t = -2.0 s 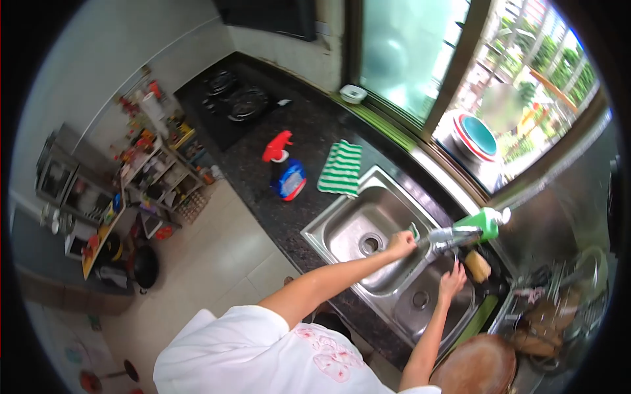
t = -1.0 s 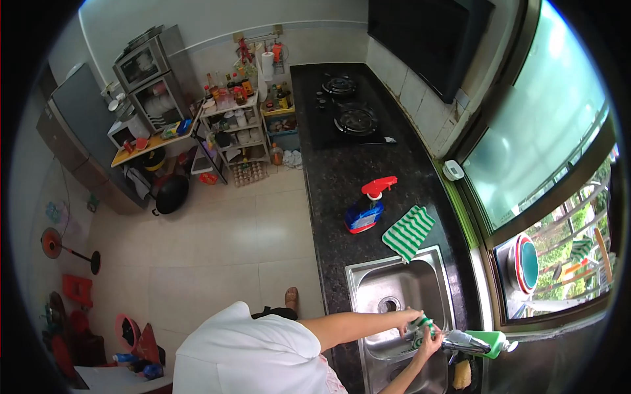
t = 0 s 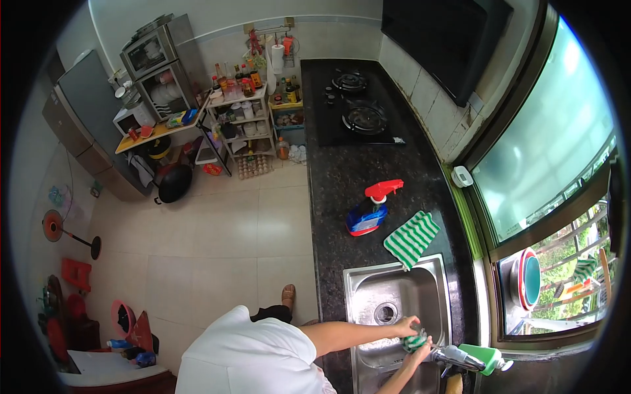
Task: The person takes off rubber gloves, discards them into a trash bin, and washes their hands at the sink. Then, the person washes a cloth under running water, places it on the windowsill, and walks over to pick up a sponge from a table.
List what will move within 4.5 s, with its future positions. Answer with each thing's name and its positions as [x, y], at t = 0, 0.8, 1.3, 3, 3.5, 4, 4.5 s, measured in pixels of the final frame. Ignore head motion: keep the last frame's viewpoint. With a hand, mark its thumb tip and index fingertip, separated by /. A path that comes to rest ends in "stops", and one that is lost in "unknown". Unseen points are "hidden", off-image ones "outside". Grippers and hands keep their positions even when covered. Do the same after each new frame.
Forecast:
green and white striped cloth: [415, 341] [423, 342] [423, 342] [423, 354] [411, 347] [398, 327] [389, 325]
left hand: [419, 334]/[419, 322] [434, 333]/[430, 345] [421, 350]/[426, 349] [418, 351]/[431, 361] [411, 355]/[403, 351] [398, 332]/[392, 330] [386, 332]/[380, 329]
right hand: [432, 337]/[425, 334] [434, 368]/[436, 368] [459, 374]/[461, 369] [438, 344]/[430, 334] [433, 329]/[427, 321] [420, 314]/[412, 315] [405, 322]/[403, 321]

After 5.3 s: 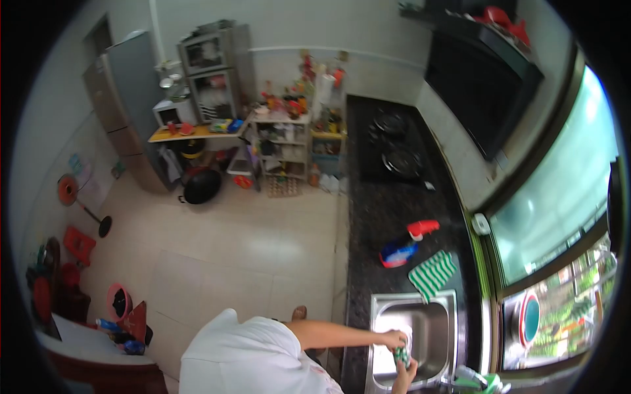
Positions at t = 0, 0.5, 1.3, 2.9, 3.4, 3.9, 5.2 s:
green and white striped cloth: [401, 356] [411, 340] [430, 355] [385, 318] hidden hidden [433, 236]
left hand: [402, 348]/[404, 346] [415, 358]/[415, 357] [411, 373]/[412, 370] [400, 326]/[414, 317] [436, 333]/[448, 323] [419, 310]/[430, 321] [379, 281]/[385, 288]
right hand: [400, 363]/[409, 358] [409, 356]/[424, 349] [429, 365]/[437, 365] [416, 348]/[405, 332] unknown

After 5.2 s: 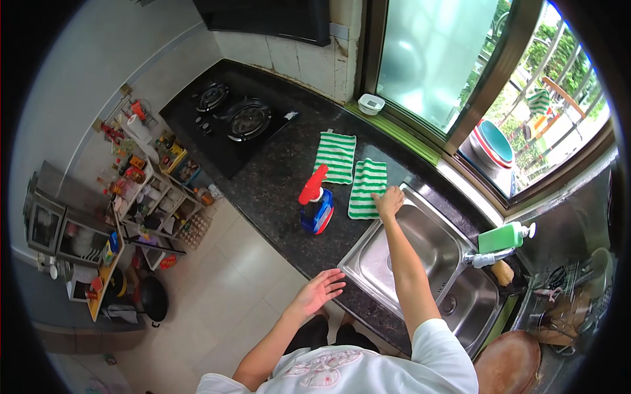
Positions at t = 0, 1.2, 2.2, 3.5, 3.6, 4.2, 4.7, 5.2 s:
green and white striped cloth: [368, 188] [452, 277] [454, 266] [452, 264] [452, 264] [439, 265] [452, 274] [454, 261]
left hand: [326, 273]/[338, 270] [455, 270]/[453, 265] [452, 265]/[452, 263] [439, 252]/[436, 254] [437, 249]/[440, 257] [426, 258]/[430, 271] [441, 259]/[442, 269] [456, 256]/[458, 262]
right hand: [376, 194]/[390, 187] [490, 272]/[497, 264] [442, 269]/[445, 264] [453, 264]/[457, 260] [448, 266]/[450, 263] [445, 256]/[450, 251] [459, 267]/[461, 263] [478, 278]/[477, 277]

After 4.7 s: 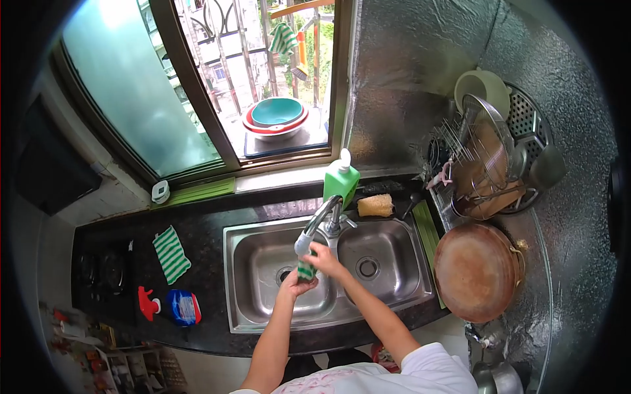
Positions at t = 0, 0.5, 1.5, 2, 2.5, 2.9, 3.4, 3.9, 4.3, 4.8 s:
green and white striped cloth: [307, 268] [297, 257] [300, 268] [298, 292] [297, 288] [296, 292] [283, 299] [277, 291] [284, 293] [280, 286]
left hand: [296, 259]/[307, 264] [298, 249]/[309, 249] [293, 265]/[310, 262] [305, 290]/[305, 294] [301, 291]/[292, 292] [293, 293]/[305, 298] [293, 302]/[290, 307] [284, 295]/[280, 297] [286, 300]/[280, 298] [287, 298]/[269, 291]
right hand: [301, 260]/[304, 253] [347, 240]/[348, 238] [326, 258]/[318, 260] [287, 278]/[282, 281] [285, 278]/[289, 277] [295, 277]/[272, 278] [265, 287]/[261, 290] [266, 269]/[269, 281] [281, 270]/[282, 277] [295, 271]/[292, 277]

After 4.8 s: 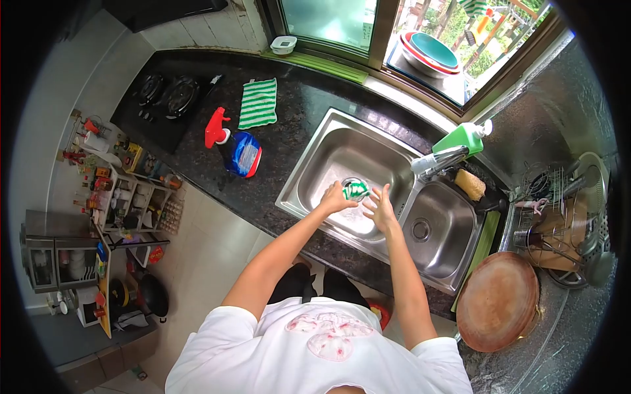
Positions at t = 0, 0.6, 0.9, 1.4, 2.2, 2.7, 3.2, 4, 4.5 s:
green and white striped cloth: [356, 190] [367, 197] [364, 189] [376, 195] [381, 191] [359, 232] [316, 227] [347, 138] [344, 140]
left hand: [355, 205]/[341, 188] [355, 200]/[357, 194] [331, 184]/[333, 181] [343, 207]/[329, 186] [366, 237]/[387, 225] [348, 200]/[380, 199] [338, 224]/[337, 201] [348, 124]/[361, 114] [315, 116]/[323, 121]
right hand: [384, 185]/[371, 190] [385, 207]/[389, 199] [396, 214]/[401, 204] [391, 203]/[383, 190] [389, 187]/[386, 181] [370, 208]/[351, 201] [310, 225]/[310, 197] [358, 132]/[362, 119] [335, 122]/[330, 115]

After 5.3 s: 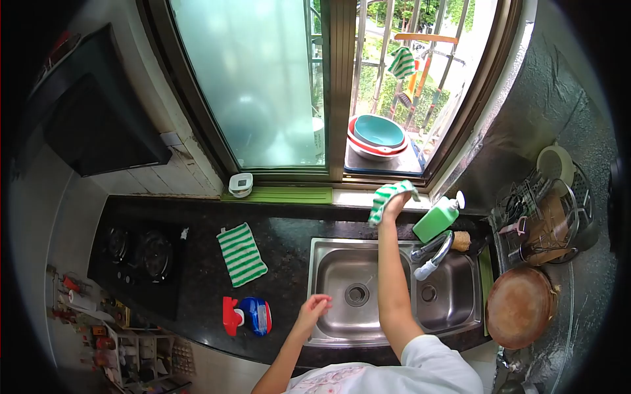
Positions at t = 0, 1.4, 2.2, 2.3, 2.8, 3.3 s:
green and white striped cloth: [242, 254] [242, 254] [264, 234] [299, 222] [411, 139] [402, 151]
green and white striped cloth: [390, 198] [368, 153] stops
left hand: [325, 301]/[328, 298] [314, 320]/[317, 318] [305, 326]/[308, 325] [309, 323]/[312, 322] stops
right hand: [407, 187]/[398, 185] [314, 201]/[316, 200] [278, 226]/[282, 227] [320, 211]/[324, 214] [394, 142]/[400, 138] [386, 180]/[391, 174]

